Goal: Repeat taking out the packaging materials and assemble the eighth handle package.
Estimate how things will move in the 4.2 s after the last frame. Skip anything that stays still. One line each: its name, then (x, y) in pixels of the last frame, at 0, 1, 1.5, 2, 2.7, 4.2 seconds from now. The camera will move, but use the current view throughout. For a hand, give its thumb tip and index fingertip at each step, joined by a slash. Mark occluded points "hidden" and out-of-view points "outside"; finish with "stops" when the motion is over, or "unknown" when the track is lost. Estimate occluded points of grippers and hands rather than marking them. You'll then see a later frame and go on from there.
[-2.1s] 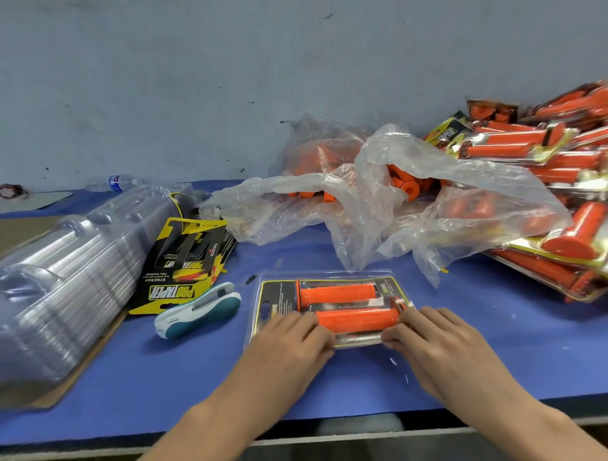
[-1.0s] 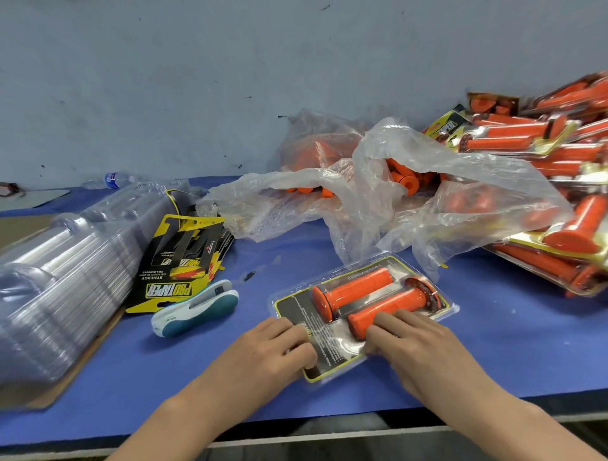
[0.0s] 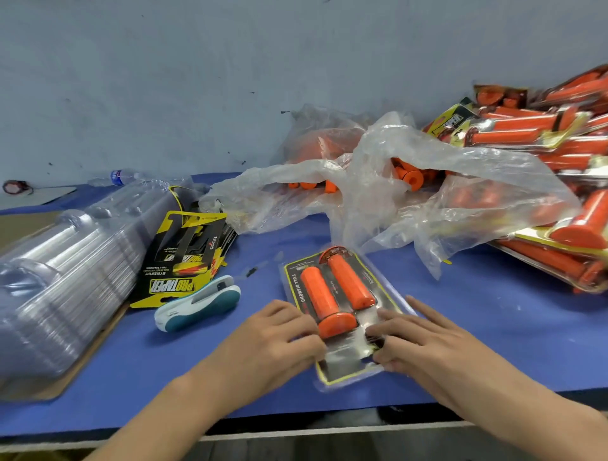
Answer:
blister package with two orange grips: (342, 312) (378, 309) (374, 311) (368, 309) (375, 300) (365, 307)
left hand: (318, 345)/(311, 353) (312, 325)/(306, 338) (318, 343)/(317, 345) (326, 340)/(324, 337) (347, 343)/(314, 337) (342, 354)/(300, 344)
right hand: (389, 359)/(386, 364) (416, 334)/(421, 343) (409, 348)/(392, 349) (362, 357)/(376, 366) (351, 347)/(372, 351) (346, 355)/(378, 363)

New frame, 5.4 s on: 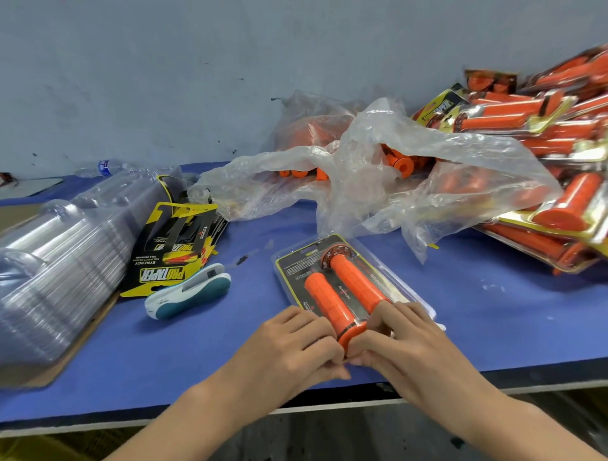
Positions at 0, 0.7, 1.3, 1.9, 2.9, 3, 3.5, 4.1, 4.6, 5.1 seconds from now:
blister package with two orange grips: (346, 295) (311, 288) (316, 290) (334, 287) (325, 293) (327, 292) (331, 291) stops
left hand: (350, 360)/(331, 353) (340, 327)/(324, 330) (318, 318)/(307, 324) (270, 302)/(261, 308) (323, 323)/(325, 322) (323, 323)/(315, 324) (310, 321)/(297, 318) (333, 321)/(322, 324) (329, 324)/(318, 325) (304, 309)/(295, 301)
right hand: (353, 347)/(352, 347) (355, 336)/(368, 340) (368, 321)/(368, 326) (389, 322)/(388, 322) (364, 323)/(370, 326) (361, 330)/(370, 333) (362, 338)/(374, 341) (362, 337)/(377, 336) (362, 341)/(404, 347) (355, 339)/(343, 331)

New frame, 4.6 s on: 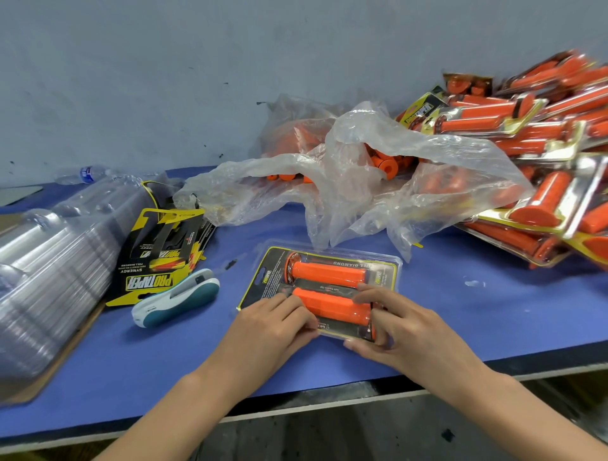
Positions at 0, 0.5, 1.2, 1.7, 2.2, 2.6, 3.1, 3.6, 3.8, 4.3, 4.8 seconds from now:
teal and white stapler: (176, 298) (176, 298) (244, 358) (301, 349) (304, 347) (303, 347) (297, 346) (299, 352) (302, 351) (191, 302) (170, 305)
left hand: (317, 325)/(307, 326) (292, 311)/(283, 304) (278, 317)/(270, 359) (326, 299)/(330, 352) (330, 300)/(332, 349) (330, 299)/(333, 345) (323, 299)/(324, 348) (327, 301)/(328, 344) (328, 300)/(332, 337) (216, 309)/(180, 290) (294, 306)/(295, 310)
right hand: (350, 340)/(390, 343) (343, 338)/(332, 331) (344, 326)/(358, 328) (337, 331)/(353, 331) (342, 334)/(351, 334) (342, 334)/(349, 334) (344, 333)/(376, 333) (332, 334)/(323, 297) (332, 329)/(325, 298) (351, 320)/(345, 317) (369, 314)/(368, 316)

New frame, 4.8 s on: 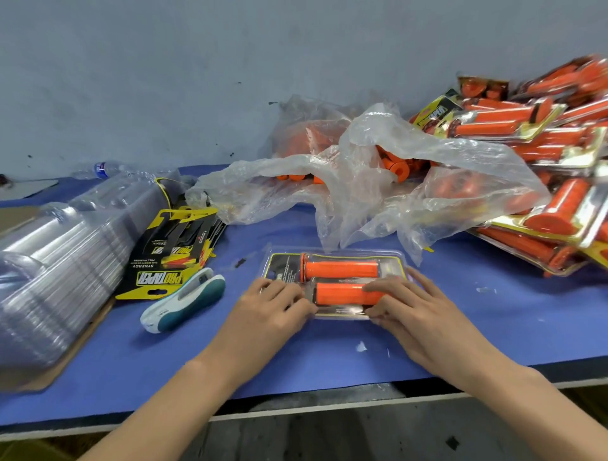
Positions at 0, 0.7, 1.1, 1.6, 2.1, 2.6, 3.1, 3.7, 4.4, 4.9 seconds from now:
blister package with two orange grips: (334, 283) (351, 290) (330, 302) (324, 298) (315, 305) (341, 291) (347, 279) (345, 285) (327, 286) (308, 283)
left hand: (304, 306)/(304, 310) (285, 323)/(281, 327) (295, 341)/(302, 345) (296, 344)/(292, 345) (315, 340)/(314, 334) (260, 303)/(262, 304) (300, 323)/(295, 319) (290, 325)/(294, 323) (255, 325)/(246, 325) (283, 317)/(282, 312)
right hand: (379, 317)/(378, 319) (371, 312)/(373, 320) (364, 347)/(354, 345) (349, 352)/(338, 345) (371, 350)/(340, 336) (435, 307)/(369, 275) (310, 316)/(315, 322) (312, 327)/(315, 331) (360, 305)/(364, 314) (356, 303)/(359, 312)

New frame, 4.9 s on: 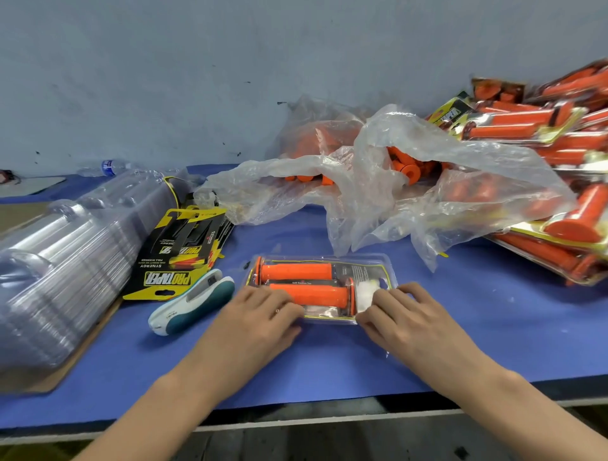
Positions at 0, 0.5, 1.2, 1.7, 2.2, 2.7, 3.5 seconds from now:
blister package with two orange grips: (321, 288) (311, 290) (306, 293) (310, 298) (313, 296) (320, 287) (325, 285)
left hand: (295, 323)/(294, 318) (282, 311)/(281, 315) (325, 333)/(327, 336) (300, 353)/(321, 342) (315, 341)/(319, 343) (325, 321)/(335, 328) (310, 313)/(311, 315)
right hand: (372, 309)/(374, 319) (357, 332)/(356, 331) (360, 339)/(348, 326) (380, 333)/(356, 314) (396, 302)/(389, 312) (338, 340)/(352, 331) (343, 321)/(353, 331)

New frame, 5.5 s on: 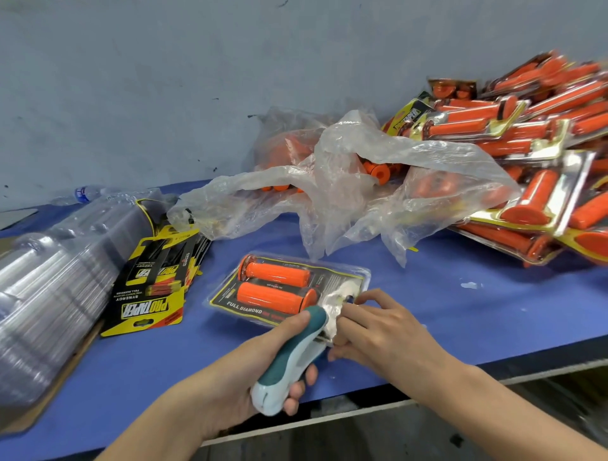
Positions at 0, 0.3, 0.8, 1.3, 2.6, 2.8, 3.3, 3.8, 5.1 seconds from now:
blister package with two orange grips: (290, 295) (292, 295) (288, 291) (305, 283) (302, 300) (313, 304) (322, 301) (315, 297) (398, 247)
teal and white stapler: (291, 359) (300, 357) (299, 353) (173, 326) (152, 340) stops
left hand: (315, 317)/(319, 365) (326, 313)/(331, 355) (325, 309)/(337, 343) (191, 335)/(163, 312) (284, 338)/(271, 340) (309, 357)/(303, 350) (300, 354)/(300, 347) (287, 349)/(274, 351) (324, 245)/(322, 255)
right hand: (323, 337)/(348, 337) (324, 336)/(340, 328) (327, 340)/(332, 325) (385, 317)/(377, 295) (371, 316)/(358, 280) (328, 342)/(327, 342) (308, 348)/(325, 353) (342, 336)/(345, 337) (513, 175)/(468, 194)

